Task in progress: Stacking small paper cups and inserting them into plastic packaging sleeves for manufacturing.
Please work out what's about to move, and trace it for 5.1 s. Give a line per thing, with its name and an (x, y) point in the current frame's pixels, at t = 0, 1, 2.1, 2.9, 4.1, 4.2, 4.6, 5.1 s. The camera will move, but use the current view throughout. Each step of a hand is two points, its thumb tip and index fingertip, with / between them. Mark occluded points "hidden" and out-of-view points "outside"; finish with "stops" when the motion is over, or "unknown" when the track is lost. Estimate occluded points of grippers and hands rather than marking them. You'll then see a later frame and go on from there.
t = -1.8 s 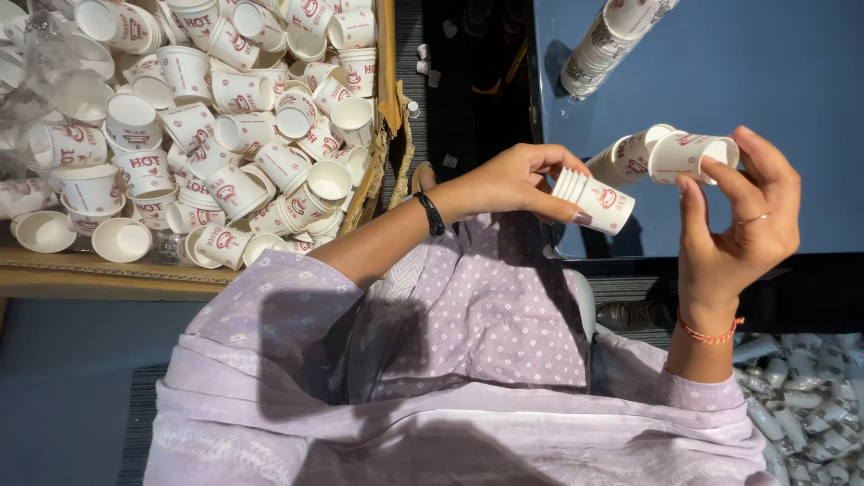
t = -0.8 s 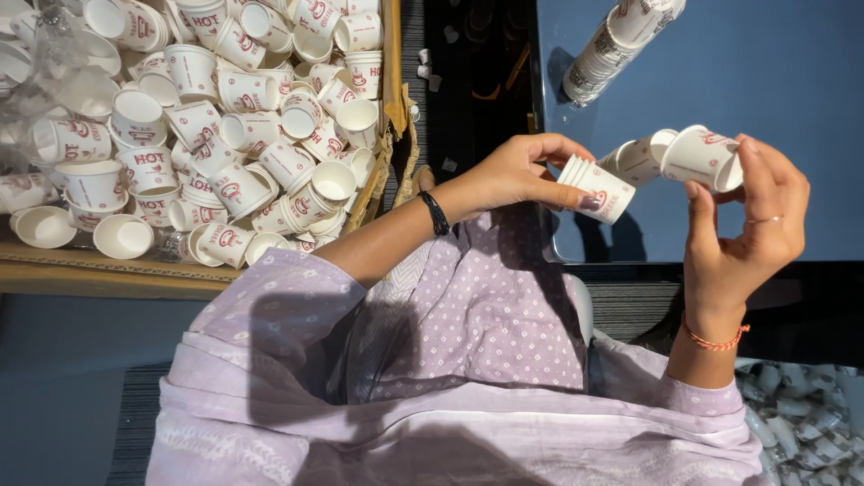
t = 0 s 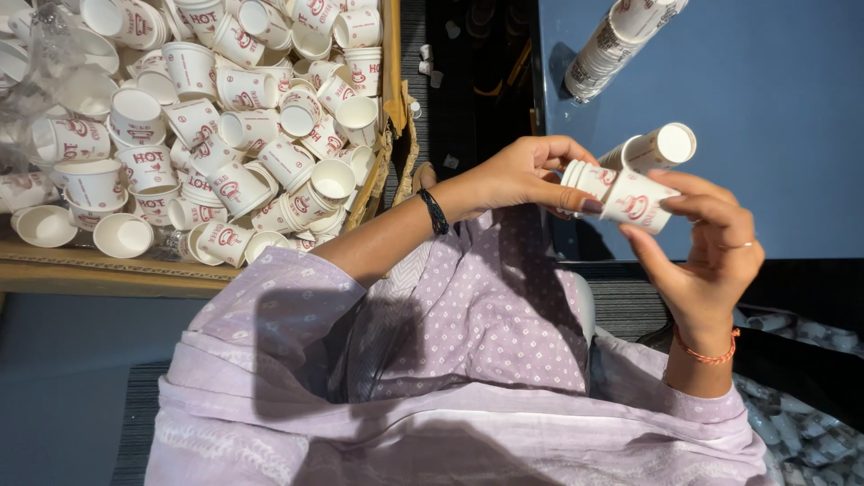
short bunch of nested paper cups: (587, 186) (597, 219) (602, 208) (597, 195) (585, 195) (599, 191) (600, 203) (599, 211)
white paper cup with red print: (640, 201) (688, 147) hidden hidden hidden hidden hidden hidden
white paper cup with red print: hidden hidden hidden hidden (635, 209) (694, 192) (714, 145) (699, 141)
left hand: (587, 203)/(596, 173) (580, 235)/(591, 204) (584, 211)/(597, 176) (587, 206)/(593, 172) (584, 216)/(593, 182) (585, 209)/(591, 176) (587, 213)/(607, 184) (588, 207)/(603, 184)
right hand: (620, 230)/(675, 199) (688, 171)/(704, 143) (600, 237)/(634, 205) (717, 171)/(728, 146) (616, 233)/(668, 197) (661, 220)/(729, 194) (710, 159)/(729, 154) (589, 236)/(626, 198)

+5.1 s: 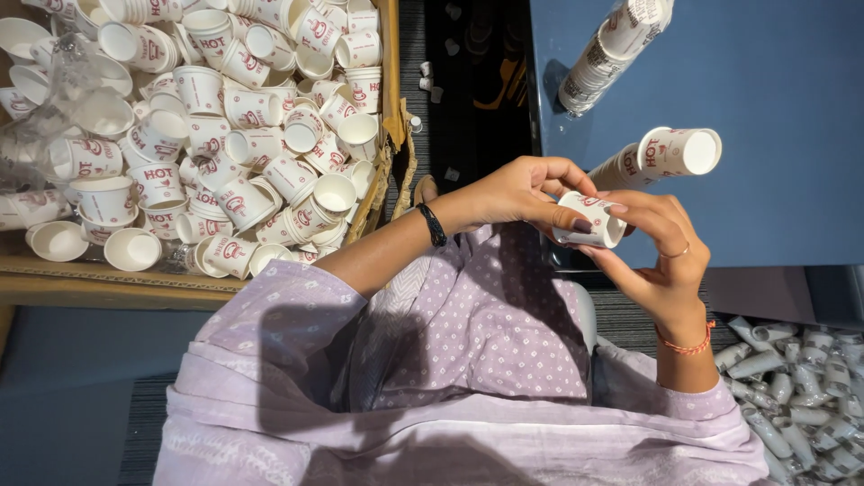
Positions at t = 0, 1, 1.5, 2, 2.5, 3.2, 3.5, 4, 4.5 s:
short bunch of nested paper cups: (590, 220) (678, 151) (679, 150) (677, 147) (659, 163) stops
small bunch of nested paper cups: hidden hidden hidden hidden hidden hidden hidden (375, 11) (599, 224)
left hand: (580, 217)/(594, 194) (582, 224)/(603, 190) (578, 224)/(597, 192) (579, 225)/(601, 193) (579, 213)/(600, 183) (342, 79)/(352, 64) (335, 81)/(336, 81) (381, 34)/(359, 28) (577, 228)/(566, 226)
right hand: (582, 244)/(615, 206) (705, 179)/(690, 167) (673, 175)/(699, 176) (692, 181)/(695, 152) (697, 205)/(698, 200) (695, 212)/(692, 205) (693, 218)/(689, 216) (711, 220)/(806, 183) (581, 264)/(612, 220)

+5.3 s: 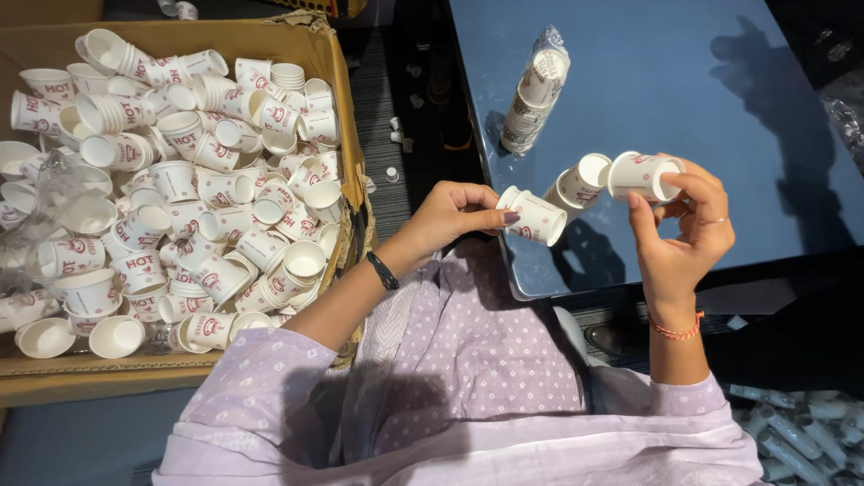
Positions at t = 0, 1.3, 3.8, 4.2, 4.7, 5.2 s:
small bunch of nested paper cups: (532, 216) (511, 188) hidden hidden hidden hidden
clear plastic sleeve: hidden hidden (388, 127) (420, 253) (451, 276) (496, 278)
white paper cup with red print: (645, 177) (581, 170) hidden hidden hidden hidden
left hand: (508, 217)/(510, 218) (482, 190)/(481, 192) (317, 54)/(338, 70) (443, 146)/(446, 154) (499, 249)/(504, 241) (503, 246)/(501, 235)
right hand: (628, 192)/(667, 177) (534, 260)/(570, 208) (664, 213)/(650, 199) (532, 267)/(538, 225) (505, 271)/(513, 233) (531, 249)/(533, 244)

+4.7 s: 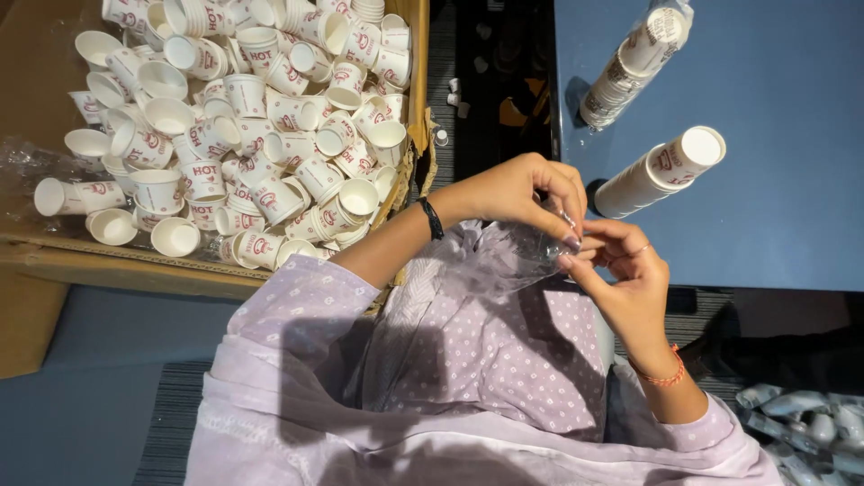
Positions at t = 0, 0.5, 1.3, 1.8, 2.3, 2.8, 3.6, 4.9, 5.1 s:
clear plastic sleeve: (513, 254) (563, 265) (559, 214) (611, 339) (599, 331) (549, 283) (689, 303) (706, 140) (678, 163)
left hand: (573, 236)/(580, 228) (580, 233)/(580, 221) (552, 126)/(567, 134) (568, 260)/(591, 240) (579, 253)/(574, 232) (594, 207)/(579, 193) (623, 181)/(626, 173) (606, 170)/(601, 168) (584, 181)/(589, 166)
right hand: (571, 259)/(589, 222) (607, 241)/(611, 237) (580, 267)/(602, 262) (609, 266)/(597, 249) (616, 262)/(623, 239) (625, 253)/(646, 233) (741, 209)/(757, 213) (660, 203)/(665, 199) (653, 206)/(663, 192)

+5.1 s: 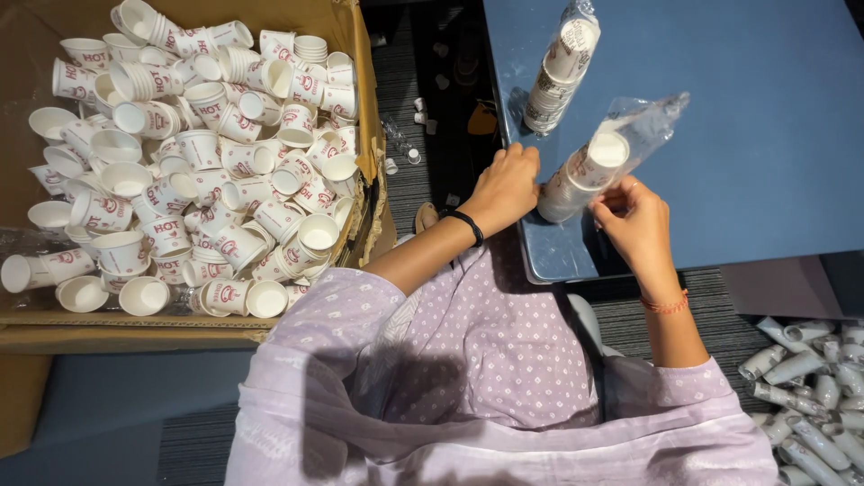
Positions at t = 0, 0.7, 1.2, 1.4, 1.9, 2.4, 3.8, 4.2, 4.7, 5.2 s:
tall stack of paper cups: (583, 175) (583, 192) (587, 191) (601, 153) (577, 173) (573, 184) (568, 178) (563, 172) (566, 171) (557, 154)
clear plastic sleeve: (610, 155) (588, 188) (590, 187) (604, 148) (578, 167) (573, 180) (568, 173) (563, 170) (563, 168) (556, 151)
left hand: (529, 185)/(532, 169) (551, 222)/(569, 178) (548, 225)/(561, 185) (560, 217)/(564, 165) (556, 231)/(556, 171) (563, 230)/(551, 173) (539, 212)/(533, 205) (564, 231)/(536, 229) (569, 214)/(575, 178) (556, 203)/(544, 139)
right hand: (596, 199)/(603, 184) (573, 224)/(592, 184) (561, 237)/(573, 206) (578, 218)/(604, 172) (562, 251)/(590, 154) (591, 223)/(583, 168) (555, 230)/(564, 190) (577, 227)/(588, 173) (613, 245)/(583, 198) (576, 245)/(602, 157)

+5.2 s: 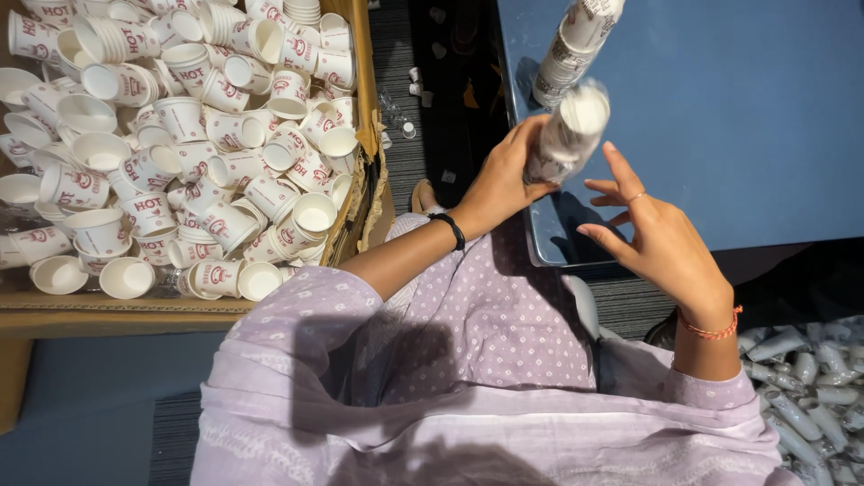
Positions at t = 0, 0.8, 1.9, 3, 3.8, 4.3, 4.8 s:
tall stack of paper cups: (567, 135) (595, 85) (601, 12) stops
clear plastic sleeve: (567, 132) (597, 82) (603, 8) stops
left hand: (560, 187)/(551, 119) (543, 197)/(542, 122) (545, 211)/(555, 178) (339, 85)/(326, 59) (349, 93)/(335, 70) (351, 97)/(336, 76) (398, 132)/(348, 166)
right hand: (582, 231)/(614, 140) (558, 133)/(584, 110) (558, 106)/(616, 46) (559, 182)/(563, 154) stops

